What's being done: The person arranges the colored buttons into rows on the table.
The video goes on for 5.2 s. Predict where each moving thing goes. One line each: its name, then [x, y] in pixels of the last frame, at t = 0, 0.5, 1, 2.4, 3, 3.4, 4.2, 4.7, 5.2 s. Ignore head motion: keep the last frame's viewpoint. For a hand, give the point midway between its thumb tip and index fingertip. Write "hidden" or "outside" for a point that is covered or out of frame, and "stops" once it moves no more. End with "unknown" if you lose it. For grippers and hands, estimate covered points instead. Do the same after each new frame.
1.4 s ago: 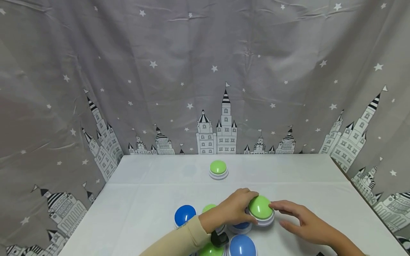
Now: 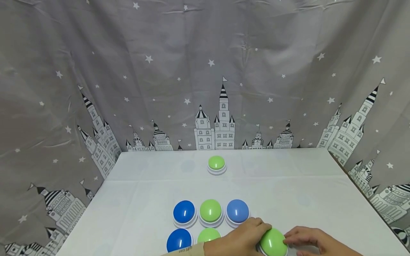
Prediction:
green dome button: [217, 165] [217, 165] [217, 165] [217, 165] [217, 165] [217, 165] [229, 168] [244, 177] [261, 198]
left hand: [262, 242] [262, 244] [261, 244] [208, 170] [207, 165] [208, 165] [220, 168] [235, 178] [251, 198]

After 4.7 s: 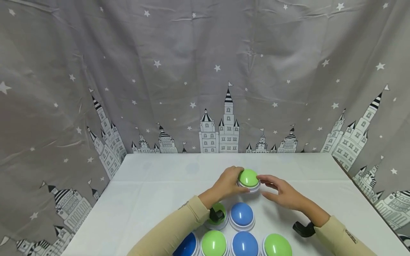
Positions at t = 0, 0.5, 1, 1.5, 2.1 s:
green dome button: [249, 180] [266, 201] [272, 214] [274, 218] [272, 219]
left hand: [239, 180] [255, 201] [261, 213] [263, 218] [261, 220]
right hand: [251, 184] [270, 207] [276, 218] [278, 221] [276, 222]

